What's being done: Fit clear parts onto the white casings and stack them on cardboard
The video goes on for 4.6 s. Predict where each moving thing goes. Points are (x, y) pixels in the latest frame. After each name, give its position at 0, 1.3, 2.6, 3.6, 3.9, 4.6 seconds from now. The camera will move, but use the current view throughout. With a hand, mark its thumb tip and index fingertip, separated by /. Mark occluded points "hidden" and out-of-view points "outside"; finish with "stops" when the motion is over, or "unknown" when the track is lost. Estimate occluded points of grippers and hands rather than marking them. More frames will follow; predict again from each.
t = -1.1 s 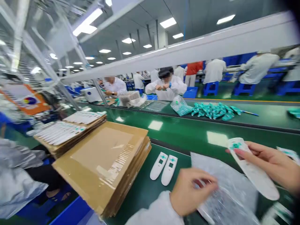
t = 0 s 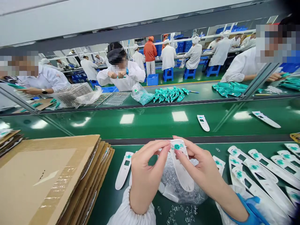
white casing with teal button: (182, 164) (168, 174) (146, 173) stops
white casing with teal button: (203, 122) (203, 122) (198, 154) (191, 169) (183, 170) (180, 171)
small clear plastic part: hidden hidden hidden (172, 147) (167, 151) hidden
left hand: (167, 148)/(172, 146) (157, 152)/(158, 148) (178, 166)/(185, 156) (169, 149)/(175, 142) (163, 146)/(169, 143) (171, 150)/(176, 148)
right hand: (177, 151)/(171, 139) (174, 158)/(171, 130) (188, 137)/(187, 138) (183, 149)/(175, 144) (179, 152)/(173, 140) (179, 154)/(171, 139)

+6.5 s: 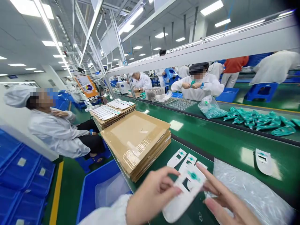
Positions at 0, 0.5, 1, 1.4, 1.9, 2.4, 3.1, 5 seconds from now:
white casing with teal button: (184, 193) (146, 132) (134, 112) stops
white casing with teal button: (263, 162) (263, 162) (234, 145) outside outside (267, 177) (252, 183) (138, 115)

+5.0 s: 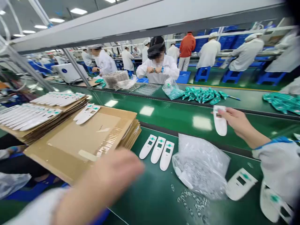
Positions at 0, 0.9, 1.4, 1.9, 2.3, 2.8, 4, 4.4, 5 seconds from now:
white casing with teal button: (220, 120) (228, 160) (212, 155) (208, 159) (207, 160) (206, 162) hidden (93, 116) (93, 116)
white casing with teal button: outside outside outside outside outside outside hidden hidden (243, 159)
right hand: (215, 108)/(213, 113) (223, 143)/(216, 135) (209, 141)/(205, 126) (204, 143)/(200, 128) (203, 145)/(200, 128) (203, 145)/(199, 128) unknown

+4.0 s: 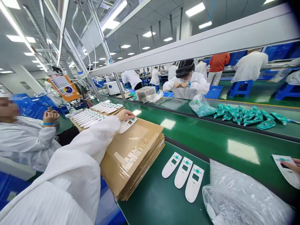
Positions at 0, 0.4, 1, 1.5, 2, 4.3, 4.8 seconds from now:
white casing with teal button: hidden hidden outside outside (261, 196) (134, 126) (133, 124)

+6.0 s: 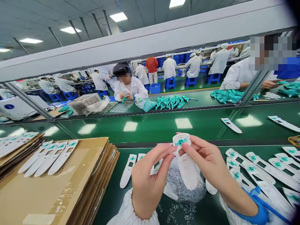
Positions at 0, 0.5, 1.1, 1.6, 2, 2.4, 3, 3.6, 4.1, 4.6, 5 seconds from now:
white casing with teal button: (186, 161) (179, 169) (180, 171) (180, 171) (180, 171) (178, 171) (174, 183) (173, 185) (115, 170) (71, 158) (71, 158)
white casing with teal button: (232, 125) (232, 125) (232, 125) (232, 125) (232, 125) (232, 125) (232, 125) (232, 125) (232, 125) (168, 132) (191, 145)
left hand: (167, 157)/(172, 148) (165, 150)/(171, 148) (165, 151)/(171, 146) (165, 149)/(171, 146) (167, 149)/(172, 147) (168, 148)/(170, 145) (165, 175)/(167, 168) (159, 176)/(164, 176) unknown
right hand: (181, 143)/(175, 139) (173, 152)/(167, 140) (176, 151)/(169, 139) (176, 151)/(169, 138) (176, 151)/(169, 138) (175, 155)/(169, 140) (168, 173)/(164, 146) (166, 180)/(159, 157) (172, 127)/(174, 123) (169, 124)/(171, 126) (187, 137)/(185, 137)

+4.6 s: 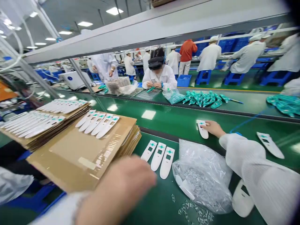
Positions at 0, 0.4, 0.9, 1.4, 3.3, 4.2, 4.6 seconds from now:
white casing with teal button: (202, 129) (284, 156) (254, 167) (216, 155) (115, 129) stops
white casing with teal button: (270, 144) (270, 144) (270, 144) (270, 144) (208, 134) (238, 162) (216, 157)
small clear plastic part: hidden hidden (220, 154) (199, 140) hidden hidden hidden
left hand: (154, 168)/(154, 173) (198, 175)/(203, 181) (217, 154)/(216, 141) (196, 137)/(199, 137) (124, 120)/(121, 120) (198, 174)/(206, 181) (211, 147)/(213, 133)
right hand: (197, 121)/(199, 123) (227, 142)/(220, 140) (217, 152)/(204, 143) (203, 148)/(192, 134) (201, 125)/(205, 128) (229, 144)/(223, 144) (211, 139)/(206, 140)

